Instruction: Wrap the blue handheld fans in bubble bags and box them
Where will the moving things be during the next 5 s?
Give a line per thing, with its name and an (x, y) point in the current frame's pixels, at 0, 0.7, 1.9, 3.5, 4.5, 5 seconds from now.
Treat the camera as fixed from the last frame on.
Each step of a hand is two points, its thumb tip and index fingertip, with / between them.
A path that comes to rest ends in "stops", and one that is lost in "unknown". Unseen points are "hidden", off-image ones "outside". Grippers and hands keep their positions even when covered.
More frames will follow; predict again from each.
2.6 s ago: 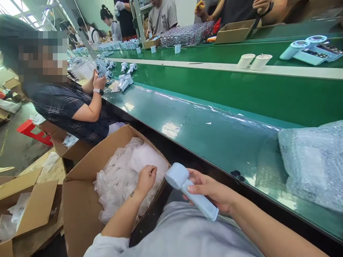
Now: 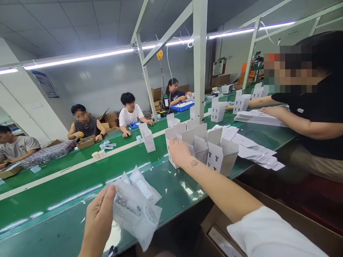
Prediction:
light blue handheld fan: (131, 211) (141, 144) (152, 149) hidden hidden hidden
clear bubble bag: (134, 213) (141, 144) (152, 147) hidden hidden hidden
bubble-wrapped blue fan: (145, 187) (145, 187) (145, 187) (145, 187) (139, 152) (152, 158)
white product box: (176, 146) (164, 164) (157, 167) (122, 148) (129, 146) (129, 146)
white product box: hidden (191, 152) (191, 152) (191, 152) (160, 176) (158, 180)
left hand: (115, 189)/(117, 192) (122, 131)/(126, 137) (151, 136)/(145, 144) (123, 147)/(121, 150) (126, 142)/(126, 141) (143, 146)/(143, 146)
right hand: (174, 153)/(171, 140) (166, 162)/(154, 151) (159, 169)/(156, 156) (183, 162)/(177, 147) (161, 179)/(158, 162) (158, 181)/(157, 161)

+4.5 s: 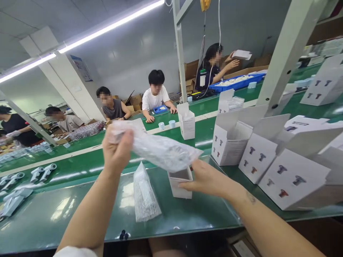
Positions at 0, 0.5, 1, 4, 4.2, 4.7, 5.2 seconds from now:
bubble-wrapped blue fan: (155, 148) (173, 158) (184, 168) hidden hidden hidden hidden
bubble-wrapped blue fan: (145, 194) (145, 194) (145, 194) (145, 194) (140, 191) (128, 158) (156, 160)
white product box: (181, 181) (178, 185) (178, 183) (118, 146) stops
white product box: (232, 141) (232, 141) (232, 141) hidden (167, 167) (150, 185) (152, 193)
left hand: (137, 136)/(138, 133) (161, 141)/(161, 143) (185, 175)/(176, 169) (140, 193)/(151, 186) (146, 206)/(155, 205) (121, 152)/(125, 150) (149, 160)/(151, 159)

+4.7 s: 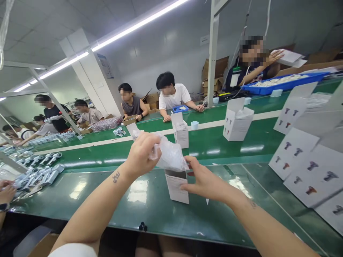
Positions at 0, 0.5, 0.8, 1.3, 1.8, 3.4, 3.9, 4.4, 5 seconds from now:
bubble-wrapped blue fan: (163, 152) (184, 158) (176, 170) hidden hidden hidden hidden hidden hidden
white product box: (134, 132) (134, 132) (134, 132) (134, 132) (140, 138) (140, 142) (141, 141) (154, 138) (149, 153)
white product box: (177, 183) (179, 191) (176, 174) (129, 156) (123, 144) (128, 143) stops
left hand: (154, 146)/(159, 144) (177, 158)/(179, 157) (190, 196)/(178, 182) (129, 158)/(127, 159) (123, 147)/(122, 147) unknown
right hand: (183, 186)/(180, 161) (183, 187)/(176, 166) (184, 188)/(180, 164) (178, 187)/(172, 170) (147, 135)/(145, 138) outside (143, 155)/(155, 147) (154, 138)/(159, 137) (168, 147)/(170, 144)

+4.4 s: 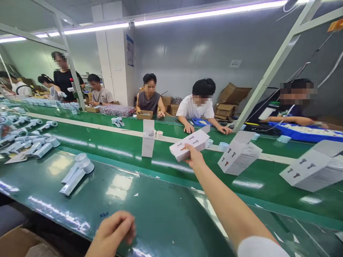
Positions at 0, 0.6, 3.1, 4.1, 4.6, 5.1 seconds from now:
white product box: (189, 146) (235, 177) (215, 145) stops
white product box: hidden hidden outside (278, 229) (211, 193) (211, 193)
clear bubble bag: hidden hidden hidden outside (126, 242) (156, 182)
left hand: (133, 217)/(132, 231) (216, 187)/(206, 170) unknown
right hand: (185, 145)/(189, 145) (241, 173)/(235, 168) unknown

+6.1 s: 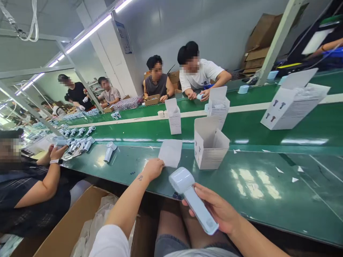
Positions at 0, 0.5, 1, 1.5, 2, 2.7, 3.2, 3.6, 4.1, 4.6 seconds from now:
white product box: (210, 146) (210, 146) (210, 146) (210, 146) (210, 146) (210, 146) (210, 146) (210, 153) (211, 154) (213, 149)
light blue handheld fan: (193, 198) (193, 207) (201, 208) (202, 204) (194, 181) (194, 159) (195, 127) (205, 123) (210, 131) hidden
clear bubble bag: (170, 153) (175, 167) (175, 173) (183, 172) (171, 174) (192, 160) (195, 124) (205, 121) (212, 129) (217, 141)
left hand: (166, 169)/(167, 171) (169, 175)/(165, 178) (173, 192)/(178, 196) (178, 193)/(181, 199) (185, 176)/(182, 176) (168, 135)/(165, 135) (188, 103)/(180, 101) (200, 114)/(191, 108) (211, 130)/(209, 123) (217, 152)/(213, 147)
right hand: (191, 189)/(184, 184) (189, 196)/(181, 189) (196, 191)/(191, 187) (196, 190)/(196, 185) (190, 175)/(187, 177) (204, 137)/(214, 143) (232, 132)/(220, 112) (216, 151)/(211, 132) (211, 152)/(211, 131) (212, 153)/(210, 129)

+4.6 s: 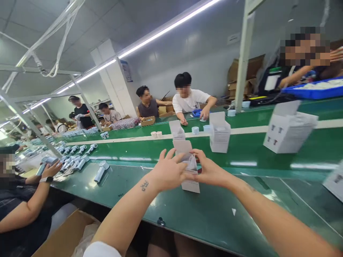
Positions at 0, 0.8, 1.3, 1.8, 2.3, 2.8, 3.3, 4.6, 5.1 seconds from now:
white product box: (189, 171) (150, 141) (155, 139) stops
light blue handheld fan: (101, 171) (102, 168) (115, 188) (112, 246) outside outside outside (231, 198) (242, 198)
clear bubble bag: hidden hidden hidden hidden hidden hidden (103, 229) (232, 202) (244, 203)
left hand: (188, 174)/(188, 169) (106, 173)/(99, 176) (121, 201)/(123, 200) outside outside outside outside (225, 183)/(212, 173) (223, 161)/(211, 166)
right hand: (188, 175)/(187, 152) (148, 144)/(149, 131) (110, 190)/(115, 191) (111, 239)/(114, 235) (123, 255)/(132, 247) outside outside/(118, 253) (290, 167)/(276, 167) outside

